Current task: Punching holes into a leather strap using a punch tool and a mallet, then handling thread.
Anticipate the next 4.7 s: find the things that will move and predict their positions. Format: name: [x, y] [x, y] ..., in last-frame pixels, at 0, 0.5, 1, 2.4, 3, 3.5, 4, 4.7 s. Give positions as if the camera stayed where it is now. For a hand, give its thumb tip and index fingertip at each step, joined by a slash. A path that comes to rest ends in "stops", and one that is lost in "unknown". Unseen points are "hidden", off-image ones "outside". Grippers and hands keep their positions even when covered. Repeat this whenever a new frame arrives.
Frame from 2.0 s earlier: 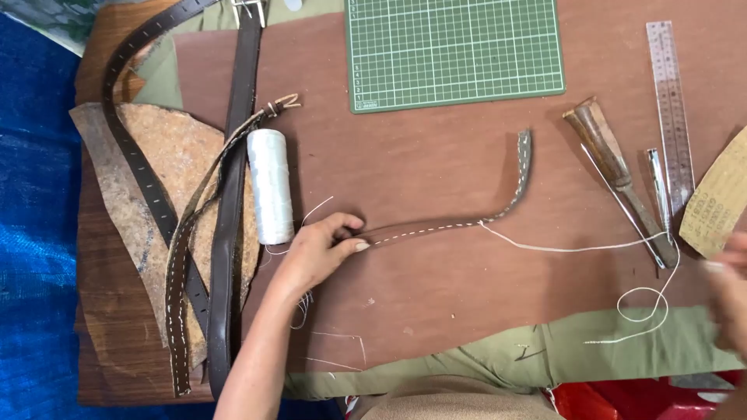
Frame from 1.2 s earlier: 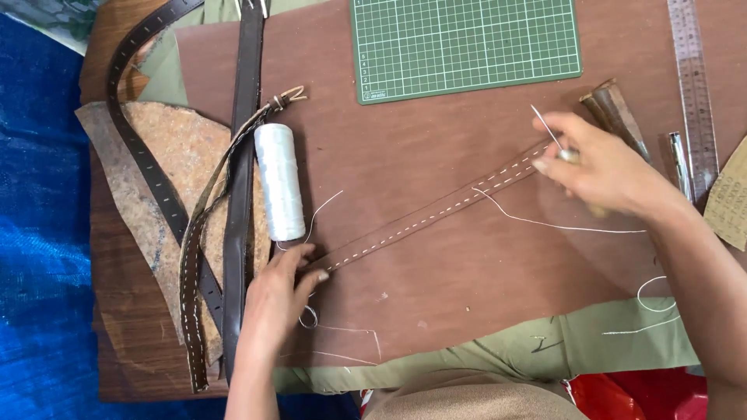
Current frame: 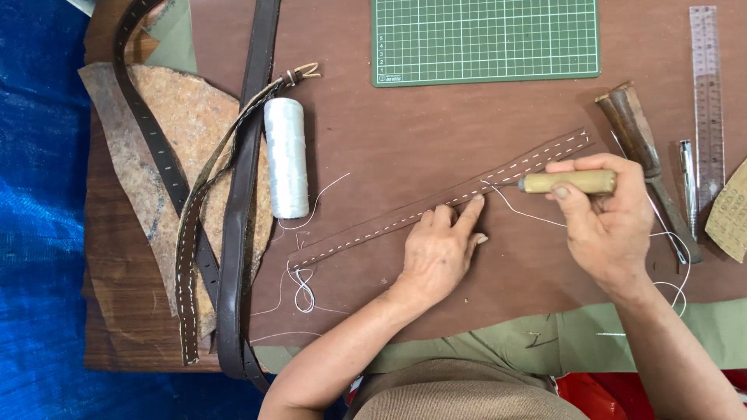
wooden-handled awl: [553, 182] [543, 177] [538, 173] [518, 162] [496, 161] [496, 174] [490, 167] [563, 129]
wooden-handled chisel used as a mallet: [648, 167] [648, 167] [648, 167] [648, 167] [635, 138] [557, 181] [636, 125] [584, 185]
left hand: [479, 232]/[477, 198] [486, 235]/[477, 193] [486, 235]/[476, 193] [509, 191]/[505, 139] [498, 177]/[501, 157] [501, 185]/[495, 185] [496, 182]/[497, 167] [447, 207]/[464, 183]
right hand: [561, 183]/[581, 165] [546, 176]/[565, 160] [537, 173]/[557, 154] [496, 178]/[504, 155] [608, 152]/[646, 148] [528, 200]/[543, 141] [595, 128]/[624, 75] [564, 149]/[584, 136]

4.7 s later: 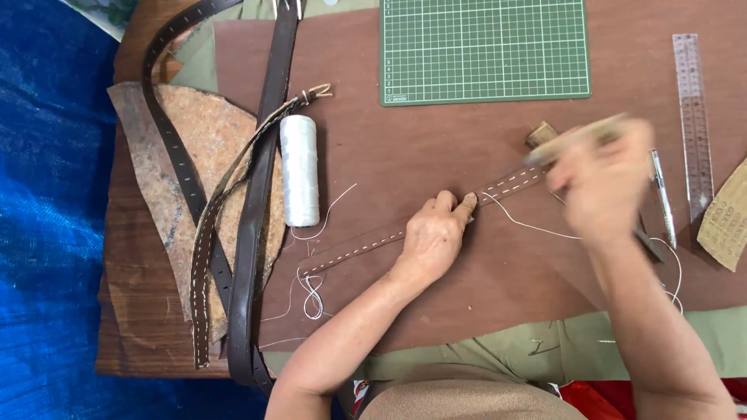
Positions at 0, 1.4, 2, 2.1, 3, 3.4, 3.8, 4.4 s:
wooden-handled awl: [560, 144] [524, 176] [510, 181] [502, 184] [482, 175] [446, 175] [445, 176] [452, 179]
wooden-handled chisel used as a mallet: [546, 140] [546, 140] [546, 140] [546, 140] [576, 178] stops
left hand: [453, 218]/[469, 195] [453, 229]/[470, 203] [474, 212]/[461, 170] [488, 203]/[475, 150] [483, 194]/[486, 168] [459, 185]/[455, 182] [459, 187]/[453, 178] [465, 191]/[457, 173]
right hand: [562, 161]/[580, 149] [520, 172]/[543, 164] [500, 186]/[518, 167] [488, 187]/[499, 169] [545, 181]/[565, 150] [566, 194]/[579, 166] stops

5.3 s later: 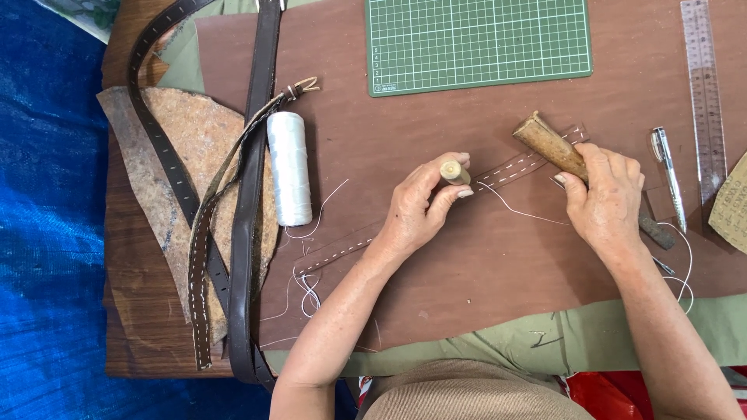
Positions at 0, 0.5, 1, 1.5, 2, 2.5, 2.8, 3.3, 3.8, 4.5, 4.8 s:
wooden-handled awl: [455, 174] [464, 164] [437, 157] [438, 156] [444, 157] [445, 161] [466, 168] [486, 181] [453, 170] [423, 174] [394, 163]
wooden-handled chisel used as a mallet: [578, 167] [577, 167] [578, 167] [578, 167] [579, 168] [578, 168] [578, 168] [621, 189] [573, 171] [603, 168] [603, 168]
left hand: [462, 185]/[463, 162] [460, 182]/[477, 142] [438, 175]/[438, 134] [442, 172]/[440, 135] [443, 176]/[445, 137] [443, 178]/[448, 142] [466, 186]/[471, 164] [471, 194]/[490, 176] [463, 187]/[454, 165] [442, 182]/[421, 162] [406, 167]/[384, 149]
right hand: [564, 179]/[577, 150] [563, 180]/[576, 151] [563, 179]/[575, 151] [561, 178]/[576, 152] [562, 179]/[576, 153] [564, 180]/[577, 151] [562, 179]/[576, 150] [540, 215]/[532, 182] [566, 184]/[580, 141] [465, 200]/[478, 176] [465, 201]/[480, 176]

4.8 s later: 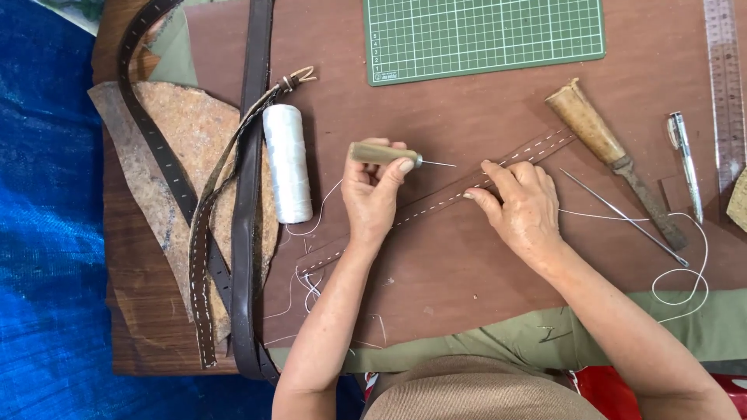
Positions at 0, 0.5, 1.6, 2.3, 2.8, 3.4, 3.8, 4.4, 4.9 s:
wooden-handled awl: [397, 156] [420, 166] [449, 179] [477, 181] [445, 179] [366, 164] [400, 176] [408, 176] [411, 175]
wooden-handled chisel used as a mallet: [616, 157] [616, 157] [616, 157] [742, 193] [581, 140] [591, 150] stops
left hand: [410, 160]/[386, 142] [434, 175]/[417, 147] [466, 192]/[458, 165] [483, 195]/[480, 175] [471, 190]/[452, 180] [366, 158]/[351, 153] [415, 177]/[396, 160] [423, 179]/[404, 162] [427, 177]/[409, 160]
right hand: [471, 194]/[486, 167] [470, 193]/[486, 167] [478, 196]/[490, 166] [733, 213]/[695, 168] [566, 149]/[586, 115] [476, 188]/[491, 157] stops

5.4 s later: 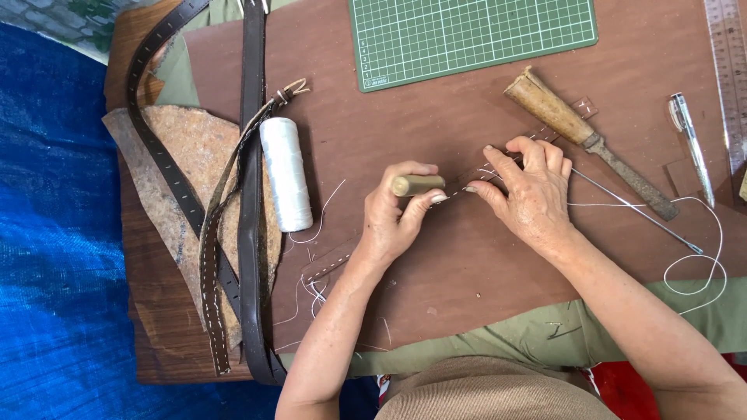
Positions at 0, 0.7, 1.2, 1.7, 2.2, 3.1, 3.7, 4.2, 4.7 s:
wooden-handled awl: [421, 184] [446, 181] [444, 177] [442, 174] [411, 186] [387, 191] [397, 191] [400, 191] [417, 186]
wooden-handled chisel used as a mallet: [589, 140] [585, 134] [491, 183] [585, 115] [598, 126] stops
left hand: [441, 194]/[425, 172] [457, 193]/[459, 175] [450, 190]/[465, 192] [450, 186]/[454, 172] [430, 187]/[412, 173] [398, 191]/[382, 180] [411, 191]/[393, 180] [415, 192]/[397, 179] [439, 193]/[424, 173]
right hand: [472, 185]/[488, 153] [565, 145]/[591, 115] [506, 213]/[491, 160] [572, 132]/[587, 100] [460, 194]/[477, 159] stops

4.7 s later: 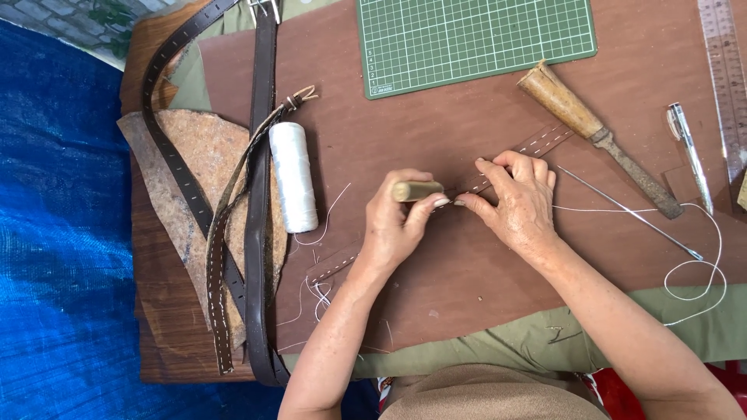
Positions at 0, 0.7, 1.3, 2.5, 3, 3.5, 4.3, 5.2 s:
wooden-handled awl: [420, 190] [456, 179] [449, 179] [423, 177] [423, 171] [422, 177] [355, 173] [397, 177]
wooden-handled chisel used as a mallet: [598, 134] [593, 129] [564, 125] [596, 141] stops
left hand: [442, 197]/[427, 177] [472, 193]/[460, 183] [466, 194]/[450, 187] [449, 186]/[431, 167] [450, 179]/[433, 163] [441, 181]/[426, 154] [353, 164]/[343, 155] [402, 181]/[381, 145]
right hand: [461, 201]/[480, 164] [570, 138]/[597, 122] [569, 153]/[571, 119] [636, 340]/[630, 337] unknown

